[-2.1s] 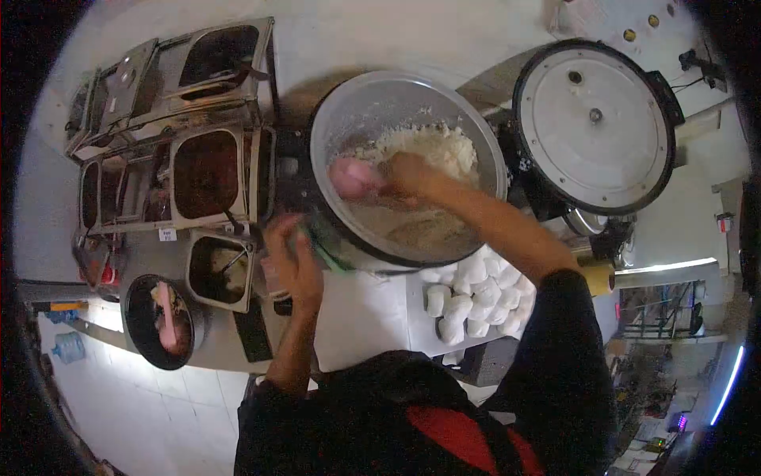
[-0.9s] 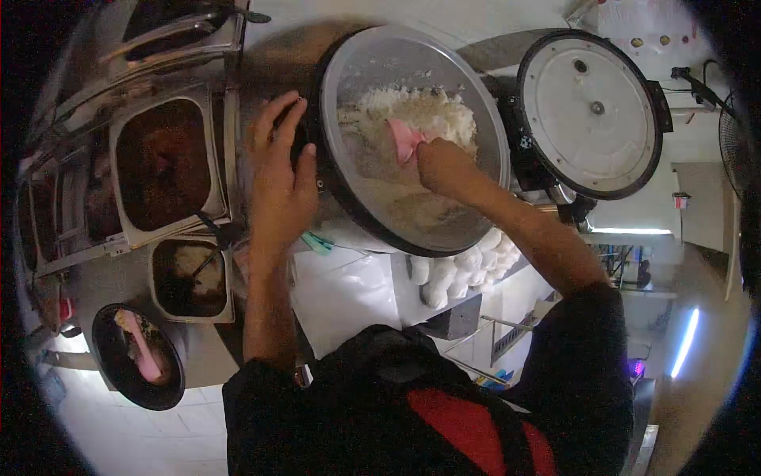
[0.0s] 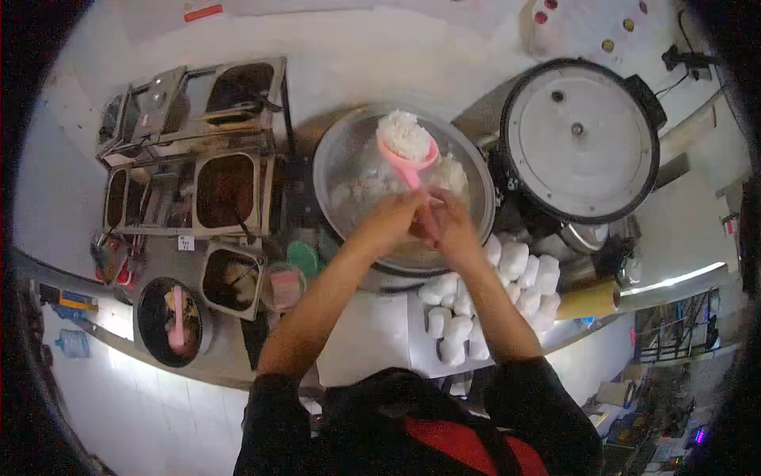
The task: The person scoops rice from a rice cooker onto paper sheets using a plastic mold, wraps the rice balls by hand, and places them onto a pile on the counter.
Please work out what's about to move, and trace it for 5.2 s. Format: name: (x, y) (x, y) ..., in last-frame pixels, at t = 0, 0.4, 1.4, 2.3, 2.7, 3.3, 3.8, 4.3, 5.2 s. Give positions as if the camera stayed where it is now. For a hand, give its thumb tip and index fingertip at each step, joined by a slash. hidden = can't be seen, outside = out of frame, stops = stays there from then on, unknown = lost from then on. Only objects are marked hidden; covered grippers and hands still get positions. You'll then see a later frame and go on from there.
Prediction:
pink plastic rice scoop mold: (409, 157) (368, 163) (364, 183) (360, 175) (359, 174) (377, 261) (358, 350) (365, 330) (378, 177)
white rice paddle: hidden (381, 215) (389, 191) (389, 162) (397, 206) (397, 212) stops
molded portion of white rice: (404, 133) (389, 145) (386, 193) (382, 189) (381, 185) (383, 268) hidden hidden (365, 339)
left hand: (409, 203)/(411, 209) (360, 198)/(362, 211) (352, 226)/(332, 242) (358, 233)/(336, 240) (357, 236)/(336, 237) (377, 337)/(380, 351) (333, 366)/(328, 349) (347, 356)/(339, 324) (350, 384)/(350, 367)
right hand: (424, 214)/(421, 200) (406, 233)/(393, 221) (424, 219)/(410, 204) (414, 205)/(406, 189) (423, 227)/(418, 205) (429, 297)/(416, 286) (354, 367)/(360, 343) (361, 350)/(367, 324) (408, 240)/(425, 217)

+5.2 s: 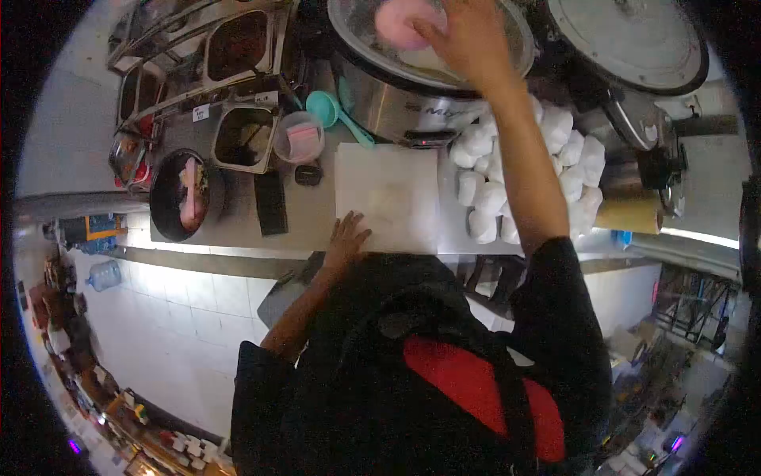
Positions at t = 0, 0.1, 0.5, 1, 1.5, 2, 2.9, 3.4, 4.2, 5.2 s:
pink plastic rice scoop mold: (404, 23) (410, 53) (388, 35) stops
white paper wrapping sheet: (386, 199) (386, 199) (389, 199) (391, 198) (392, 197) (389, 202) (388, 202) (387, 204) (384, 213) (381, 215)
molded portion of white rice: (388, 202) (388, 202) (388, 202) (388, 202) (388, 202) (388, 202) (386, 217) (383, 218) (379, 220) hidden
left hand: (367, 252)/(368, 231) (369, 251)/(369, 236) (369, 248)/(368, 245) (371, 248)/(368, 240) (377, 233)/(374, 230) (367, 235)/(365, 234) (347, 245)/(348, 240) (347, 221)/(341, 222) (346, 219)/(335, 212) (378, 261)/(375, 236)
right hand: (423, 25)/outside (414, 96)/(430, 85) (419, 251)/(420, 242) (421, 239)/(426, 235) (422, 233)/(428, 231) (419, 235)/(423, 229) (429, 240)/(429, 237) (433, 215)/(434, 219) (414, 213)/(428, 196) (389, 239)/(384, 227)

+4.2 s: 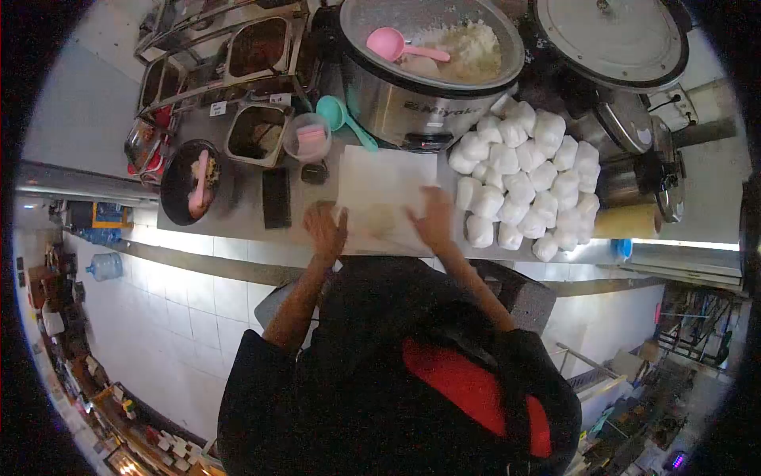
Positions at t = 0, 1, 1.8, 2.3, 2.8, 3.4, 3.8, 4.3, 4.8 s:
white paper wrapping sheet: (383, 212) (380, 214) (381, 217) (381, 223) (420, 213) (607, 203) (590, 199) (609, 179) (592, 138)
left hand: (346, 214)/(336, 207) (375, 257)/(373, 233) (359, 202)/(360, 195) (362, 217)/(362, 212) (424, 210)/(419, 191) (463, 205)/(461, 201) (451, 222)/(448, 217) (438, 235)/(440, 222) (399, 228)/(403, 213)
right hand: (411, 210)/(425, 195) (387, 237)/(383, 224) (403, 214)/(413, 205) (399, 228)/(398, 224) (432, 217)/(428, 200) (607, 206)/(614, 208) (588, 201)/(602, 197) (600, 175)/(623, 179) (586, 128)/(594, 126)

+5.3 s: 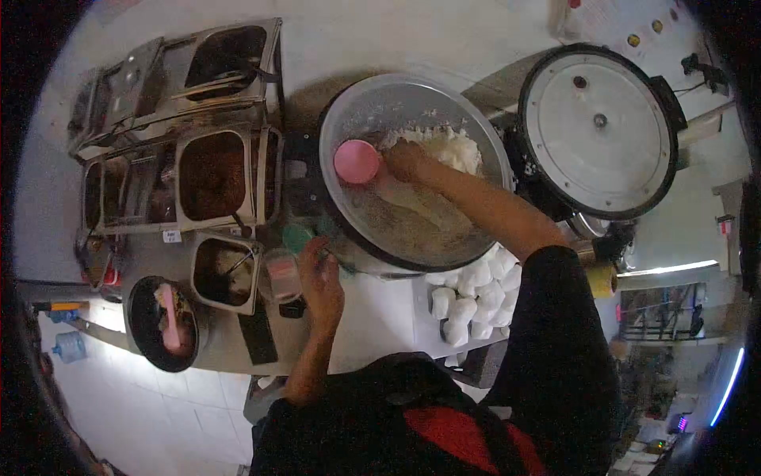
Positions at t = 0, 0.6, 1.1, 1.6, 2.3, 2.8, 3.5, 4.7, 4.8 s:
pink plastic rice scoop mold: (360, 161) (457, 184) (424, 210) (449, 171) (394, 137) (377, 192) (369, 185) (367, 167) (373, 170)
white rice paddle: (407, 198) (407, 198) (407, 198) (391, 195) (372, 191) (444, 138) (388, 177) (401, 164) (416, 150)
molded portion of white rice: hidden hidden hidden (422, 166) (405, 109) (391, 166) (394, 165) (391, 170) (396, 173)
left hand: (333, 255)/(326, 242) (332, 181)/(302, 146) (330, 183)/(305, 148) (377, 192)/(374, 173) (379, 156)/(376, 179) (357, 219)/(342, 245) (364, 227)/(345, 234) (379, 243)/(366, 268) (378, 241)/(363, 265)
right hand: (393, 169)/(393, 157) (488, 202)/(491, 197) (446, 222)/(447, 216) (475, 195)/(464, 192) (385, 217)/(373, 214) (472, 169)/(460, 151) (449, 238)/(435, 214) (454, 230)/(445, 205) (459, 212)/(447, 187)

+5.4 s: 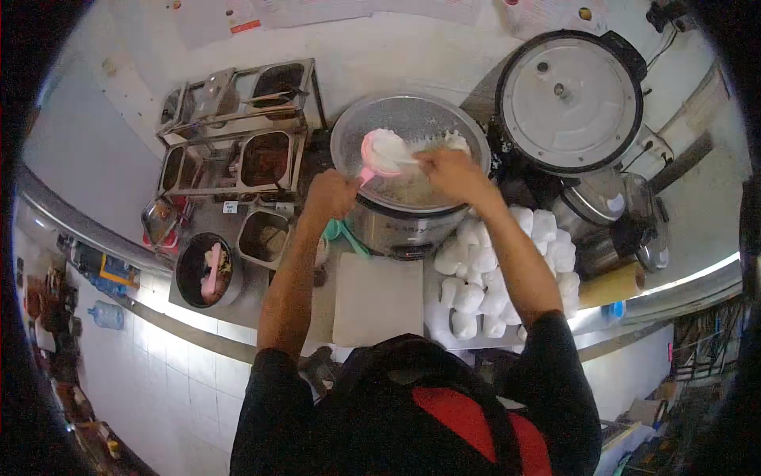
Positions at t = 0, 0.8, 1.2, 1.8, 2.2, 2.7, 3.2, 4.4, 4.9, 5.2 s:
pink plastic rice scoop mold: (379, 158) (377, 152) (385, 247) (382, 302) (407, 143) (376, 168) stops
white rice paddle: (392, 156) (427, 124) (418, 145) (402, 183) stops
molded portion of white rice: (385, 150) (384, 149) (384, 242) (378, 287) (376, 307) (376, 307) (376, 307) hidden hidden hidden
left hand: (359, 180)/(348, 201) (367, 186)/(355, 210) (384, 290)/(392, 309) (354, 342)/(347, 313) (355, 345)/(355, 327) (353, 338)/(349, 336) (357, 334)/(354, 323) (342, 314)/(343, 321) (342, 313)/(337, 307) (371, 335)/(370, 323)
right hand: (419, 166)/(412, 158) (451, 145)/(453, 136) (423, 253)/(415, 245) (366, 312)/(374, 291) (386, 177)/(400, 156) (397, 347)/(400, 337) (400, 334)/(406, 331) (419, 310)/(418, 320) (414, 311)/(425, 302) (382, 303)/(393, 280)

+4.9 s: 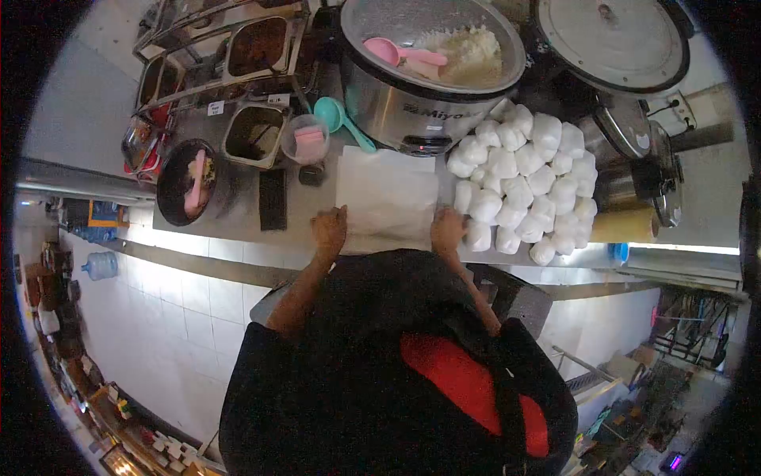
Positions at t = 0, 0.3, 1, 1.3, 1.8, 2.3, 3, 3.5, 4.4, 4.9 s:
white paper wrapping sheet: (388, 208) (385, 206) (385, 209) (385, 210) (384, 211) (384, 210) (383, 211) (383, 224) (383, 221) (389, 224)
left hand: (342, 216)/(337, 209) (377, 241)/(376, 226) (389, 259)/(383, 228) unknown
right hand: (425, 215)/(437, 206) (390, 203)/(404, 177) (405, 186)/(410, 176) (417, 193)/(419, 174) (399, 180)/(400, 172) (402, 185)/(408, 165) (396, 189)/(394, 182) (399, 242)/(392, 228) (404, 229)/(403, 223) (402, 227)/(398, 217)

